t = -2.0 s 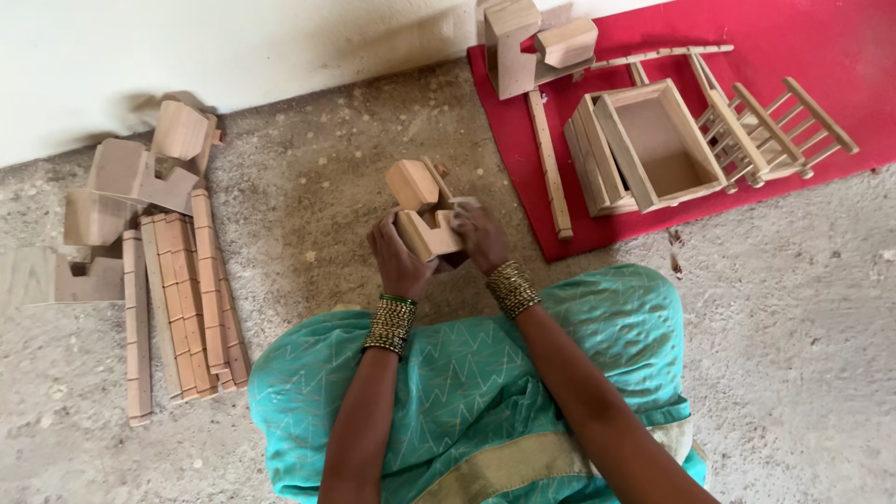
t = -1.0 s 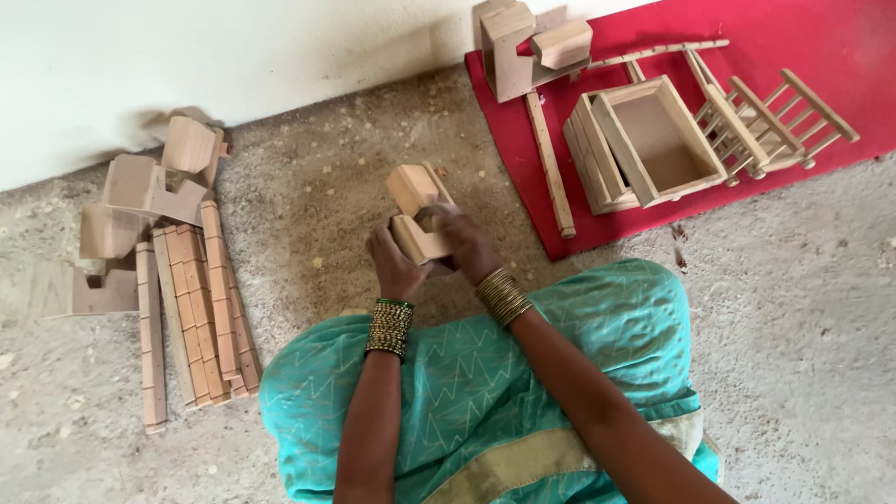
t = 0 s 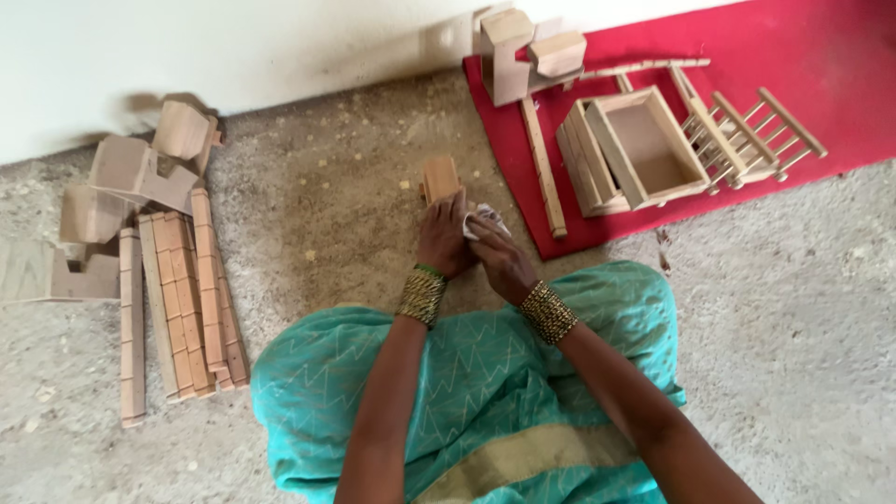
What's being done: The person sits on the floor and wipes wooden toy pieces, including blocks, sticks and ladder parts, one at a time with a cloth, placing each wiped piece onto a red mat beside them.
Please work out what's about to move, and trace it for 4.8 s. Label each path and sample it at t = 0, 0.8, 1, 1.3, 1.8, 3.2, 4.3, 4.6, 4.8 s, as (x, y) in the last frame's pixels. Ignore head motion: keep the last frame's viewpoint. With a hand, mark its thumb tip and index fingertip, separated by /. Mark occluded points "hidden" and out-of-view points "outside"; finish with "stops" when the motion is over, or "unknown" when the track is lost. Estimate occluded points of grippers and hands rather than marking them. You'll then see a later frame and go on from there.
wooden toy truck body: (442, 193) (445, 206) (442, 188) (443, 187) (438, 204) (437, 220) stops
small grey-white cloth: (486, 221) (447, 197) (471, 203) (431, 203) hidden (429, 166) (500, 211) (470, 206) (483, 203)
left hand: (485, 244)/(462, 186) (484, 249)/(413, 190) (477, 234)/(414, 186) (478, 245)/(411, 198) (400, 190)/(416, 207) (410, 236)/(419, 258) (403, 230)/(412, 248) (420, 231)/(420, 256) (447, 236)/(430, 248)
right hand: (480, 244)/(469, 229) (441, 214)/(430, 187) (429, 221)/(443, 201) (429, 226)/(421, 202) (468, 164)/(456, 199) (417, 194)/(407, 177) (482, 244)/(494, 203) (467, 226)/(461, 193) (468, 232)/(483, 189)

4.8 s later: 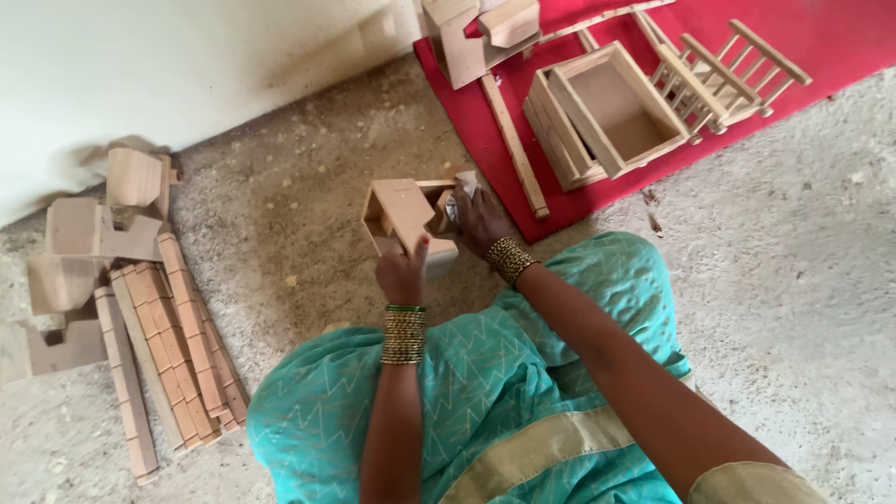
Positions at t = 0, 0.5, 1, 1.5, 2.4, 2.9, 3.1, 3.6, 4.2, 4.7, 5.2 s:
wooden toy truck body: (413, 218) (419, 223) (393, 222) (392, 227) (417, 202) (447, 133) (469, 83) (494, 64) (495, 58) (499, 57) (489, 64)
wooden toy truck body: (112, 213) (112, 213) (112, 213) (112, 213) (112, 213) (112, 213) (112, 213) (112, 213) (112, 213) (127, 194) (324, 176)
small grey-white cloth: (461, 193) (482, 201) (463, 206) (436, 207) (440, 228) (462, 165) (478, 122) (494, 87) (502, 79) (503, 85) (480, 102)
left hand: (428, 235)/(414, 248) (451, 250)/(441, 243) (341, 246)/(364, 232) (331, 258)/(353, 241) (376, 223)/(397, 207) (382, 224)/(392, 207) (389, 224)/(400, 210) (401, 227)/(411, 214) (129, 222)/(108, 254) (103, 183)/(120, 201) (309, 197)/(306, 193)
right hand: (451, 226)/(457, 179) (448, 231)/(480, 189) (443, 219)/(446, 207) (438, 197)/(436, 186) (412, 226)/(420, 213) (443, 140)/(446, 136) (458, 95)/(461, 98) (478, 55)/(482, 53) (483, 50)/(503, 48) (482, 56)/(500, 63) (453, 104)/(450, 85)

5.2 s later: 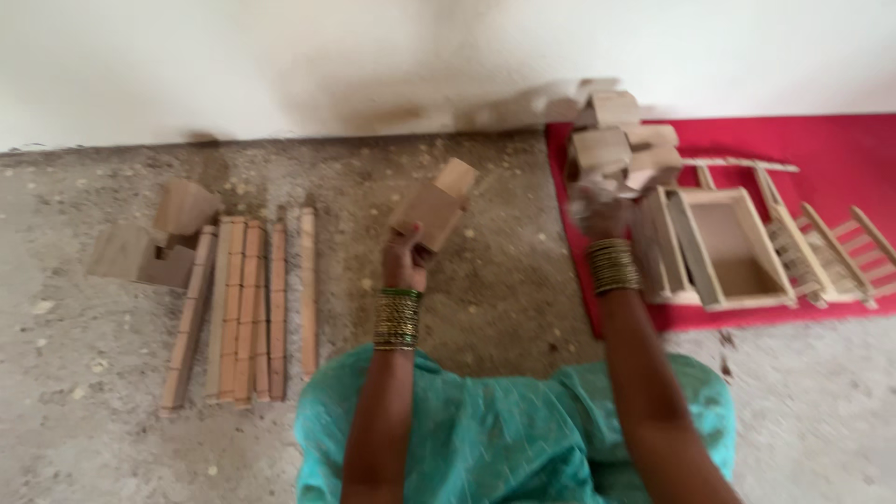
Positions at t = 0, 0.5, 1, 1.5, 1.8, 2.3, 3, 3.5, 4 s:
wooden toy truck body: (437, 206) (504, 253) (508, 249) (493, 248) (494, 256) (499, 245) (478, 258) (505, 252) (488, 267)
small grey-white cloth: (594, 193) (559, 210) (523, 228) (486, 247) (507, 252) (508, 258) (511, 268) (505, 264) (500, 260)
left hand: (415, 218)/(412, 214) (430, 263)/(468, 245) (442, 260)/(476, 243) (460, 278)/(439, 280) (458, 260)/(416, 249) (478, 253)/(460, 234) (455, 246)/(435, 234) (476, 274)/(457, 228) (466, 301)/(484, 282)
right hand: (568, 186)/(571, 170) (448, 280)/(451, 259) (457, 258)/(462, 229) (479, 239)/(487, 235) (517, 225)/(504, 227) (499, 256)/(504, 240) (504, 263)/(525, 247) (548, 257)/(546, 261) (497, 262)/(495, 253)

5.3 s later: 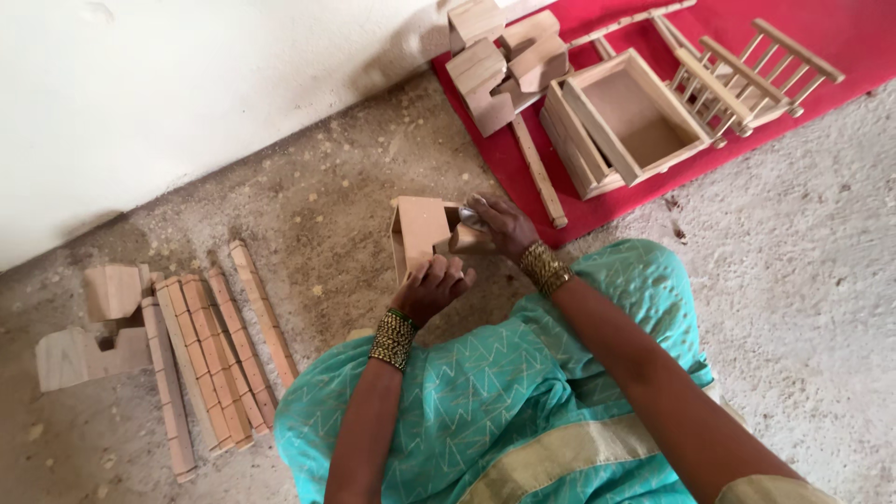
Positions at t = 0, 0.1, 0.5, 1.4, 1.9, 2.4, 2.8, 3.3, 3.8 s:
wooden toy truck body: (437, 235) (433, 234) (423, 234) (427, 229) (413, 215) (427, 213) (368, 221) (397, 221) (406, 225)
small grey-white cloth: (472, 216) (464, 211) (452, 207) (467, 197) (416, 244) (440, 251) (457, 255) hidden hidden
left hand: (455, 279)/(466, 266) (452, 273)/(463, 258) (438, 262)/(448, 241) (427, 250)/(399, 217) (411, 227)/(368, 211) (440, 224)/(401, 206) (396, 207)/(353, 218) (410, 193)/(387, 199) (420, 202)/(406, 210)
right hand: (462, 237)/(462, 197) (462, 241)/(463, 208) (446, 227)/(441, 200) (449, 209)/(464, 179) (418, 253)/(407, 237) (431, 241)/(424, 239) (457, 250)/(451, 245) (432, 256)/(420, 231) (406, 254)/(404, 213)

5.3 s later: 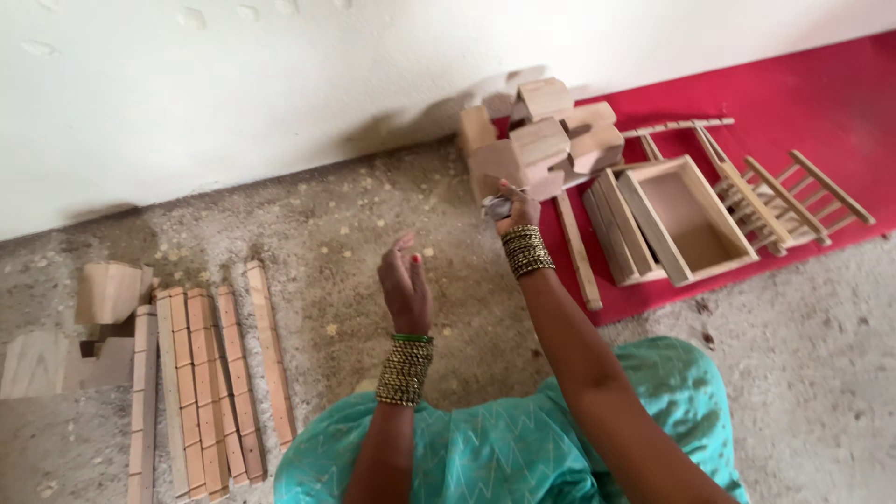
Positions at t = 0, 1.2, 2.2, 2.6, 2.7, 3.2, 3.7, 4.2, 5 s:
wooden toy truck body: (84, 336) (87, 329) (360, 251) (459, 269) (459, 269) (460, 273) (453, 276) (462, 278) (431, 266)
small grey-white cloth: (497, 207) (520, 191) (476, 236) (435, 276) (436, 275) (440, 272) (444, 269) (504, 288) (475, 302)
left hand: (415, 254)/(406, 236) (65, 338)/(24, 374) (328, 259)/(312, 251) (410, 292)/(427, 272) (394, 299)/(421, 272) (386, 301)/(433, 265) (417, 300)/(426, 309) (459, 278)/(448, 262) (388, 252)/(392, 249)
right hand: (497, 171)/(506, 168) (510, 154)/(520, 159) (469, 193)/(466, 204) (424, 276)/(424, 253) (413, 304)/(413, 283) (414, 290)/(405, 263) (434, 261)/(438, 254) (513, 254)/(498, 260) (433, 289)/(443, 260)

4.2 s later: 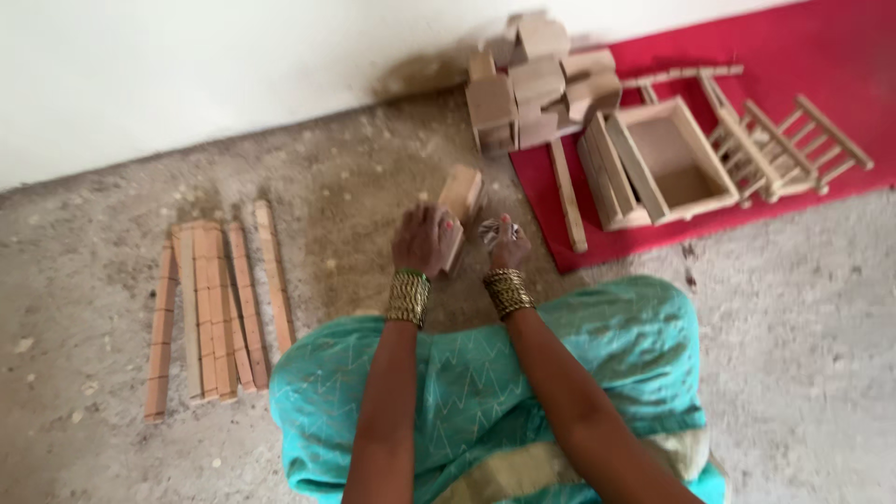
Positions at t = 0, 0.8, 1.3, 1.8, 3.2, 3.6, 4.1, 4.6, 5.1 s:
wooden toy truck body: (451, 217) (424, 208) (430, 212) (428, 227) (458, 223) (434, 233) (431, 240) (453, 242) (440, 250)
small grey-white cloth: (494, 231) (467, 245) (451, 254) (432, 163) (494, 230) (460, 250) (454, 257) (377, 247) (435, 209)
left hand: (450, 219)/(440, 205) (384, 194)/(389, 193) (416, 205)/(395, 196) (419, 219)/(398, 205) (470, 261)/(476, 226) (431, 233)/(361, 212) (434, 257)/(362, 240) (430, 265)/(378, 231) (436, 276)/(379, 259)
right hand: (503, 198)/(489, 204) (425, 229)/(436, 202) (460, 225)/(462, 208) (420, 165)/(416, 161) (484, 236)/(489, 203) (451, 258)/(458, 223) (446, 273)/(422, 234) (361, 247)/(351, 234) (411, 213)/(435, 220)

